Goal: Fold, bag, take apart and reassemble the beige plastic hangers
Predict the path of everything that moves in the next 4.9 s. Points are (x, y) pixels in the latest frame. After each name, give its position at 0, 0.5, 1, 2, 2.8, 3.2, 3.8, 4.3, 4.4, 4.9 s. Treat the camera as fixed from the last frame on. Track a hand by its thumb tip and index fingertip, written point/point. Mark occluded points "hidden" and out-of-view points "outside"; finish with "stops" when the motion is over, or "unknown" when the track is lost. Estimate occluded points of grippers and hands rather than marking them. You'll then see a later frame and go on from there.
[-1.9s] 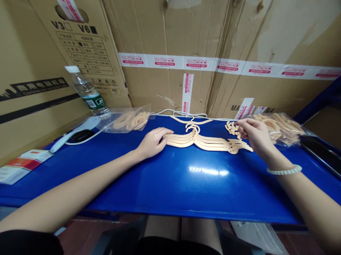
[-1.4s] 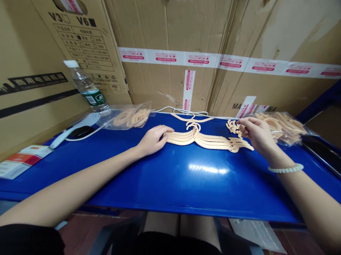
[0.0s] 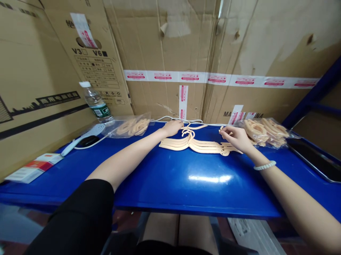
beige plastic hanger: (190, 126) (187, 119) (187, 139) (183, 132) (185, 137) (187, 137) (180, 130) (186, 138) (187, 142) (189, 147)
beige hanger end piece: hidden hidden (222, 132) (215, 130) (214, 127) (215, 127) (220, 124) (224, 137) (225, 145) (226, 151)
left hand: (179, 127)/(183, 128) (177, 118)/(181, 120) (177, 143)/(179, 140) (173, 141)/(178, 137) (173, 143)/(178, 138) (174, 144)/(179, 140) (172, 141)/(178, 136) (173, 144)/(178, 139) (175, 146)/(179, 142) (176, 152)/(178, 152)
right hand: (220, 131)/(221, 135) (232, 125)/(232, 129) (225, 137)/(219, 133) (221, 126)/(221, 127) (211, 137)/(215, 139) (210, 138)/(216, 140) (213, 131)/(214, 131) (231, 138)/(231, 137) (231, 146)/(232, 145) (230, 153)/(233, 153)

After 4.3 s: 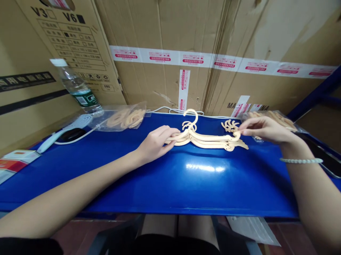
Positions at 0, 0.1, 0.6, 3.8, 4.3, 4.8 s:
beige plastic hanger: (189, 132) (191, 137) (192, 142) stops
beige hanger end piece: (238, 133) (238, 143) (236, 148) (240, 151) stops
left hand: (175, 139)/(180, 134) (176, 142)/(182, 138) (178, 148)/(179, 148) (180, 147)/(183, 145) stops
right hand: (241, 134)/(240, 131) (240, 142)/(239, 140) (237, 149)/(239, 148) unknown

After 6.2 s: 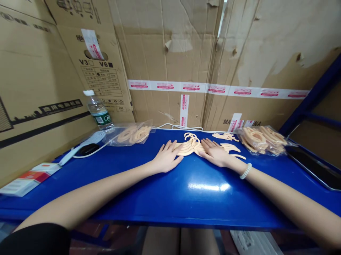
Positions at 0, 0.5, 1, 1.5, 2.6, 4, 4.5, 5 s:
stack of beige hangers: (193, 142) (191, 136) stops
beige hanger end piece: (236, 156) (230, 150) (230, 150) (230, 150) (230, 150) hidden hidden hidden
beige hanger end piece: hidden hidden hidden (230, 133) (160, 140) (161, 136) stops
left hand: (182, 156)/(182, 144) (185, 161)/(186, 149) (186, 175)/(190, 164) (185, 173)/(191, 165) (172, 145)/(172, 147) (174, 143)/(170, 144) (171, 146)/(168, 146) (170, 145)/(167, 146)
right hand: (198, 152)/(200, 141) (226, 138)/(221, 137) (235, 139)/(230, 139) (236, 134)/(231, 136) (200, 165)/(195, 146) (211, 146)/(209, 145) (210, 147)/(208, 148) (211, 148)/(209, 149)

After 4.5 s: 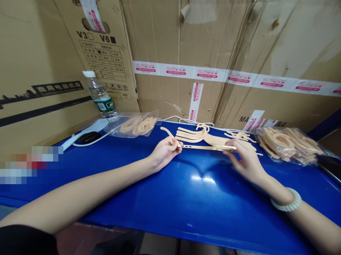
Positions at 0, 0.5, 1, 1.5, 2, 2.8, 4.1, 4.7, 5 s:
beige plastic hanger: (212, 148) (213, 148) (213, 149) (217, 138) (209, 147) (207, 150) (205, 148) stops
beige hanger end piece: hidden hidden (257, 159) (266, 169) (269, 173) (261, 164) hidden (251, 162) (251, 162)
beige hanger end piece: (168, 132) (168, 132) (166, 130) (161, 137) (164, 149) stops
left hand: (179, 143)/(176, 143) (178, 143)/(175, 143) (180, 143)/(174, 142) (182, 141)/(174, 142) (201, 208)/(211, 192) (197, 189)/(204, 172) (191, 173)/(191, 153) (192, 179)/(200, 175) (192, 178)/(200, 175)
right hand: (226, 150)/(224, 150) (227, 150)/(225, 152) (224, 153)/(222, 153) (225, 150)/(223, 149) (219, 158)/(214, 155) (218, 158)/(217, 156) (236, 159)/(242, 160) (246, 141)/(250, 148) (253, 137)/(255, 144)

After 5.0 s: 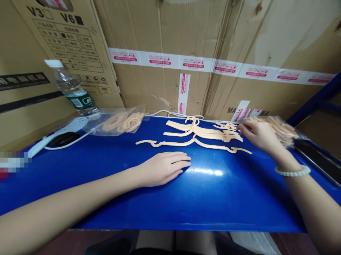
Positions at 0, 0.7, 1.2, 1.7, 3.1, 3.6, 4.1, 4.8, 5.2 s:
beige plastic hanger: (192, 131) (192, 131) (192, 131) (192, 131) (192, 131) (192, 131) (192, 131) (194, 132) (205, 121)
beige hanger end piece: hidden hidden hidden hidden (224, 128) (217, 116) (175, 144) (152, 132) (141, 123)
left hand: (182, 170)/(190, 166) (182, 170)/(191, 167) (183, 170)/(191, 167) (182, 170)/(191, 166) (183, 170)/(191, 166) (187, 167)/(195, 161) (190, 151)/(183, 156) (175, 138)/(171, 138) (167, 126)/(162, 127)
right hand: (240, 125)/(242, 133) (244, 126)/(240, 126) (237, 132)/(230, 130) (238, 132)/(232, 130) (229, 132)/(226, 132) (223, 129)/(227, 125) (203, 149)/(202, 147) (215, 138)/(215, 139) (223, 133)/(224, 130)

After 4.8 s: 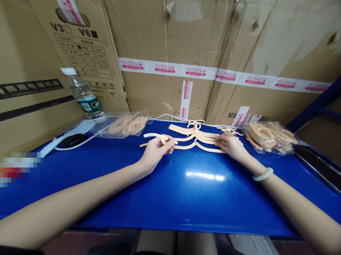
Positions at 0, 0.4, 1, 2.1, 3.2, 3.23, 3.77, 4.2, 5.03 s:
beige plastic hanger: (195, 136) (206, 125) (209, 132) (201, 126) (196, 151) (196, 151) stops
beige hanger end piece: (156, 135) (147, 127) (157, 129) (147, 130) (152, 153) stops
left hand: (177, 142)/(174, 141) (170, 130)/(165, 131) (170, 134)/(165, 137) (164, 135)/(160, 137) (187, 181)/(189, 173) (187, 181)/(190, 173) (184, 245)/(203, 242) (184, 253)/(188, 237) unknown
right hand: (216, 142)/(216, 143) (223, 138)/(224, 135) (225, 138)/(225, 137) (219, 145)/(220, 143) (221, 159)/(223, 159) (222, 159)/(224, 160) (219, 156)/(223, 155) (221, 147)/(220, 150) (220, 146)/(220, 149)

